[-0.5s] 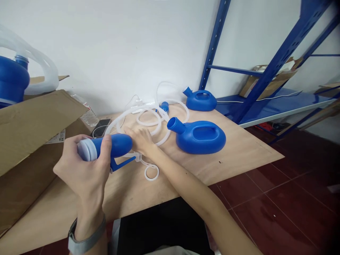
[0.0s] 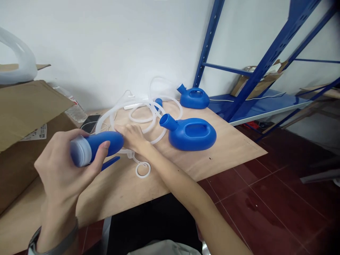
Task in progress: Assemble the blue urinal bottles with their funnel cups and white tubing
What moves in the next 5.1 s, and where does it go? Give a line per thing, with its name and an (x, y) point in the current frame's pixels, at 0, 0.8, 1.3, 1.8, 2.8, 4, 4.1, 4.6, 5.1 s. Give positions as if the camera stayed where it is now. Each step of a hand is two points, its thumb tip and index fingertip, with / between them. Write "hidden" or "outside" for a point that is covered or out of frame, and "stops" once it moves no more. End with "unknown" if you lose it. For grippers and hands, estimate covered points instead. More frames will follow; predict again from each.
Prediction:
blue funnel cup with handle: (104, 145) (81, 147) (141, 165) (151, 165) (152, 151) (152, 164) (158, 162) (161, 162) (172, 150)
translucent lid with strap: (79, 152) (48, 158) (128, 152) (131, 161) (130, 172) (111, 205) (113, 203) (132, 205) (113, 197)
large white ring: (85, 151) (50, 157) (104, 156) (139, 155) (139, 142) (133, 161) (138, 159) (140, 158) (156, 141)
coiled white tubing: (130, 119) (132, 118) (128, 131) stops
left hand: (107, 142)/(89, 135) (87, 148)/(63, 134) (130, 152)/(134, 147) (140, 130)/(128, 150) (130, 164)/(132, 156) (148, 181)/(135, 187) (148, 179)/(131, 192) (152, 178)/(141, 193) (136, 181)/(121, 192)
right hand: (116, 135)/(116, 134) (122, 131)/(123, 126) (130, 183)/(129, 142) (139, 178)/(141, 150) (145, 160)/(151, 139) (150, 172)/(149, 148) (153, 170)/(152, 146) (156, 172)/(153, 146) (163, 160)/(167, 133)

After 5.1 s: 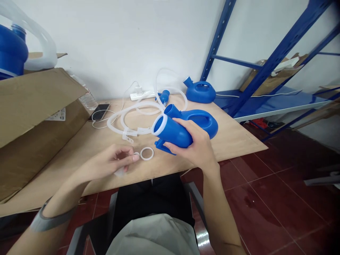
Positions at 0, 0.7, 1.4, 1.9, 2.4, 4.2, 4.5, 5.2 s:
blue funnel cup with handle: (173, 133) (160, 141) (169, 138) (169, 135) (169, 142) (164, 130) (166, 129) (163, 141)
translucent lid with strap: (121, 171) (115, 163) (111, 158) stops
small white ring: (147, 154) (147, 154) (147, 154) (147, 154) (147, 154) (147, 154) (147, 154) (136, 151)
large white ring: (159, 125) (145, 136) (109, 147) (130, 149) (142, 151) (144, 145) (144, 145) (131, 148)
left hand: (141, 158)/(128, 166) (146, 145)/(147, 143) (102, 118)/(104, 133) (108, 145)/(108, 147) (145, 154)/(149, 155) unknown
right hand: (165, 141)/(170, 118) (156, 150)/(155, 130) (164, 142)/(163, 123) (166, 142)/(166, 122) (168, 149)/(166, 134) (159, 141)/(164, 120) (161, 141)/(166, 119) (162, 146)/(159, 127)

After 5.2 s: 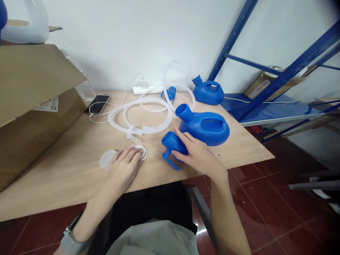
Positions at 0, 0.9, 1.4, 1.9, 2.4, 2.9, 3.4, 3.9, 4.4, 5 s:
blue funnel cup with handle: (175, 145) (151, 140) stops
small white ring: (141, 153) (106, 153) (107, 152) (162, 117) (184, 110) (185, 113) (185, 114) (182, 114) (182, 114) (183, 111)
large white ring: (138, 151) (103, 152) (105, 150) (106, 152) (107, 153) stops
left hand: (141, 158)/(142, 154) (107, 162)/(107, 161) (105, 162)/(110, 158) (163, 124)/(159, 126) (190, 113)/(187, 101) (196, 123)/(192, 106) (194, 120)/(191, 99) (175, 105)/(185, 108) (177, 105)/(183, 108) (178, 115)/(178, 112)
right hand: (172, 151)/(169, 129) (154, 174)/(145, 161) unknown

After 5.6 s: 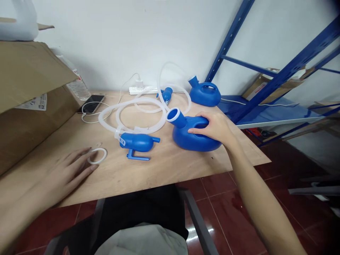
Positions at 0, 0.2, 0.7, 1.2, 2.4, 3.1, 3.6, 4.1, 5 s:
blue funnel cup with handle: (138, 142) (138, 142) (134, 142) (154, 141) (184, 143) (214, 147) (185, 146) (165, 150) (130, 150)
large white ring: (108, 151) (112, 151) (114, 150) (119, 141) (177, 122) (198, 119) (183, 122) (170, 128) (120, 150)
right hand: (186, 129)/(194, 121) (187, 127)/(191, 114) (133, 153)/(133, 132) (149, 155)/(156, 130) (172, 154)/(175, 112) unknown

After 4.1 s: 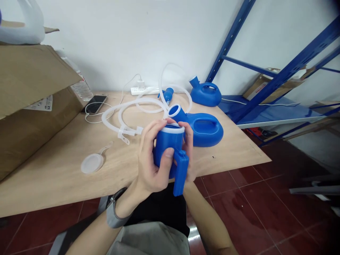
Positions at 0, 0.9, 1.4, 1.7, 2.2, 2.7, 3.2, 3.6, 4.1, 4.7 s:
blue funnel cup with handle: (169, 148) (137, 150) (143, 148) (141, 150) (136, 163) (136, 168) (129, 168) (150, 151) (156, 150) (152, 151)
translucent lid with strap: (92, 164) (90, 160) (108, 152) (108, 153) (104, 164) (109, 164) (105, 159) (138, 127) (149, 126) (148, 124)
large white ring: (173, 128) (123, 149) (126, 146) (122, 150) (120, 163) (120, 166) (113, 160) (145, 132) (148, 130) (147, 129)
left hand: (169, 148)/(169, 121) (101, 160)/(99, 149) (119, 154)/(116, 139) (116, 157)/(116, 139) (120, 177)/(106, 146) (134, 176)/(116, 145) (131, 165)/(114, 139) (154, 130)/(147, 123) (161, 124)/(153, 125) (160, 127)/(151, 125)
right hand: (158, 148)/(171, 117) (137, 154)/(118, 143) (141, 159)/(133, 138) (139, 156)/(132, 135) (138, 163)/(128, 151) (133, 158)/(128, 154) (133, 161)/(134, 134) (157, 130)/(158, 121) (163, 129)/(171, 120) (164, 129)/(171, 122)

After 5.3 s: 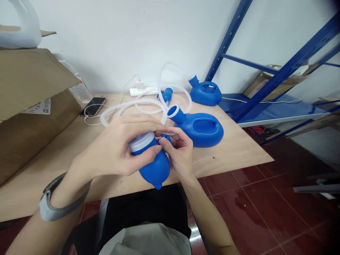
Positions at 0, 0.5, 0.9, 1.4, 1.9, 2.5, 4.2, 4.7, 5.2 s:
blue funnel cup with handle: (154, 162) (161, 165) (162, 168) (163, 171) (166, 172) (170, 173) hidden hidden (82, 137)
translucent lid with strap: (141, 141) (148, 145) (150, 148) (150, 149) (153, 148) (156, 148) hidden hidden hidden
large white ring: (143, 146) hidden hidden hidden hidden (159, 151) hidden hidden hidden
left hand: (159, 145)/(173, 137) (168, 149)/(166, 144) (171, 152)/(167, 151) (168, 151)/(168, 147) (168, 150)/(169, 147) (172, 150)/(179, 135) unknown
right hand: (157, 136)/(161, 131) (165, 130)/(169, 129) (171, 130)/(165, 131) (174, 131)/(166, 141) (172, 132)/(168, 138) (169, 139)/(173, 141) (156, 147)/(151, 138) (152, 153)/(148, 139) (112, 140)/(110, 129)

